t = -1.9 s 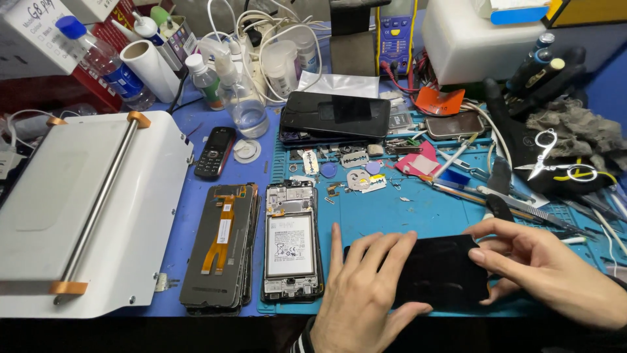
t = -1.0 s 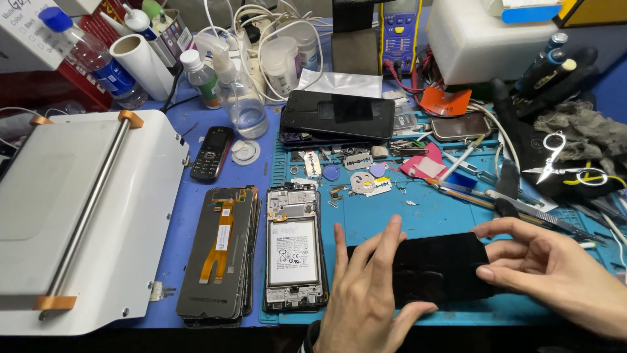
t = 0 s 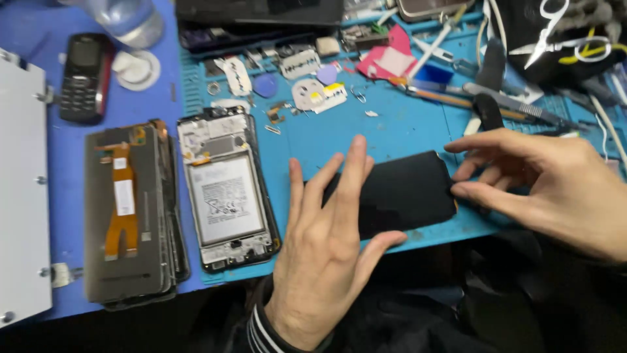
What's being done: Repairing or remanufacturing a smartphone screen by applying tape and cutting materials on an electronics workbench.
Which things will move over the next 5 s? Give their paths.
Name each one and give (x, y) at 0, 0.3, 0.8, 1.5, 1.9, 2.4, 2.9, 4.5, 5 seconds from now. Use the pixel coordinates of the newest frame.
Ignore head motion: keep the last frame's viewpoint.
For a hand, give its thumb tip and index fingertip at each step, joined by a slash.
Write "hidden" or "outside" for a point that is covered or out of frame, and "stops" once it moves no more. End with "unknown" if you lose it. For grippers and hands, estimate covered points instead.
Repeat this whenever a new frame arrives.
black smartphone screen panel: (384, 197) (388, 198) (358, 203) (374, 206) (374, 207) (371, 201) (373, 198) (347, 195) (347, 195)
left hand: (407, 238)/(357, 145) (405, 241)/(358, 149) (376, 244)/(343, 153) (408, 245)/(359, 156) (402, 244)/(355, 156) (399, 229)/(351, 171) (397, 241)/(347, 150) unknown
right hand: (459, 193)/(446, 153) (461, 202)/(446, 151) (463, 207)/(448, 163) (482, 203)/(467, 173) (494, 212)/(477, 187) (491, 219)/(479, 195) (452, 234)/(453, 212) outside unknown

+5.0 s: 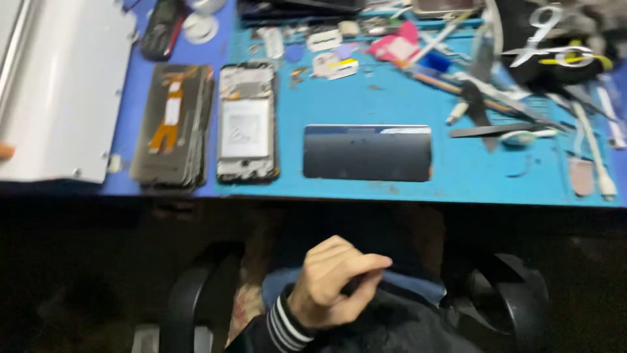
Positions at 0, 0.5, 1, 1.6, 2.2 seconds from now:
roll of white masking tape: hidden hidden (393, 196) (409, 187) (481, 206)
left hand: (380, 270)/(386, 262) (394, 298)/(394, 253) (323, 242)/(314, 210) (313, 183)/(308, 168) (279, 151)/(287, 172)

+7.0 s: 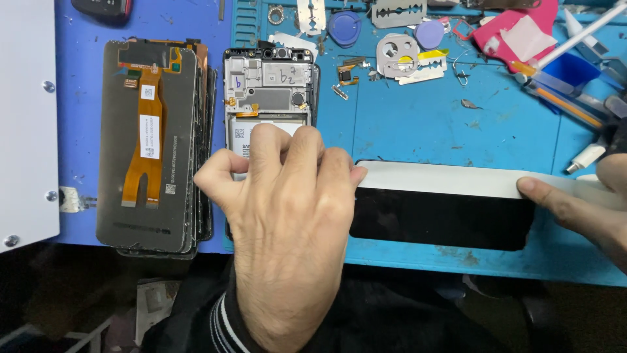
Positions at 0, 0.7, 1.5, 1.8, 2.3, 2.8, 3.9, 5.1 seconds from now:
roll of white masking tape: (609, 191) (620, 187) outside outside outside outside outside outside
strip of white masking tape: (441, 179) (442, 176) (452, 155) (450, 144) (455, 146) (431, 141) (441, 141) (474, 157)
left hand: (364, 166)/(328, 186) (364, 245)/(370, 167) (579, 261)/(574, 155) (557, 246)/(574, 148) (605, 254)/(606, 152) (551, 158)/(569, 159) (579, 145)/(574, 161) (626, 281)/(578, 157)
right hand: (574, 200)/(526, 169) (580, 190)/(516, 162) (551, 173)/(613, 167) (611, 145)/(613, 157) (608, 139)/(626, 169) (619, 141)/outside outside outside

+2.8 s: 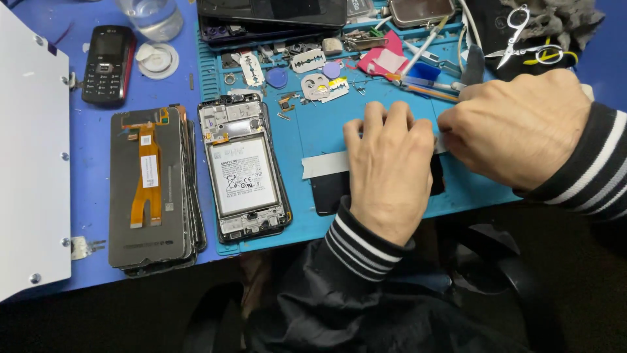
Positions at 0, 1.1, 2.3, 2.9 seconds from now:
roll of white masking tape: (582, 98) (520, 113) (565, 179) (544, 169)
strip of white masking tape: (343, 162) (348, 159) (369, 162) (369, 162)
left hand: (409, 148)/(418, 145) (421, 137)/(425, 147) (494, 214)/(420, 142) (481, 195)/(462, 171)
right hand: (447, 132)/(476, 140) (462, 130)/(471, 154) (513, 205)/(505, 178) (516, 188)/(506, 155)

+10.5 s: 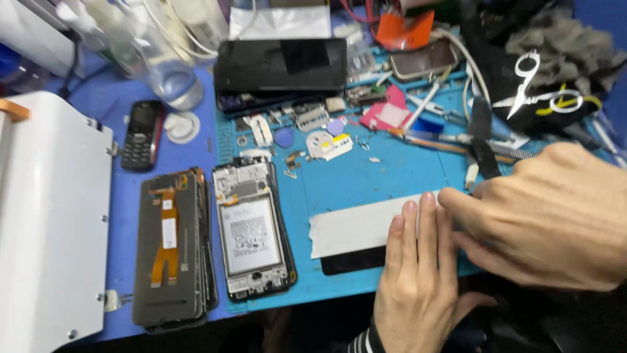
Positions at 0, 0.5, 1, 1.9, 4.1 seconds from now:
roll of white masking tape: hidden (611, 188) hidden hidden (476, 297)
strip of white masking tape: (380, 235) (382, 228) (388, 226) (366, 233) (352, 277)
left hand: (486, 307)/(442, 208) (511, 297)/(451, 202) (508, 301)/(452, 199) (438, 217)/(449, 209) (391, 329)/(387, 341)
right hand: (457, 236)/(486, 213) (483, 206)/(487, 199) (477, 200)/(502, 187) (481, 197)/(510, 208) (462, 337)/(411, 288)

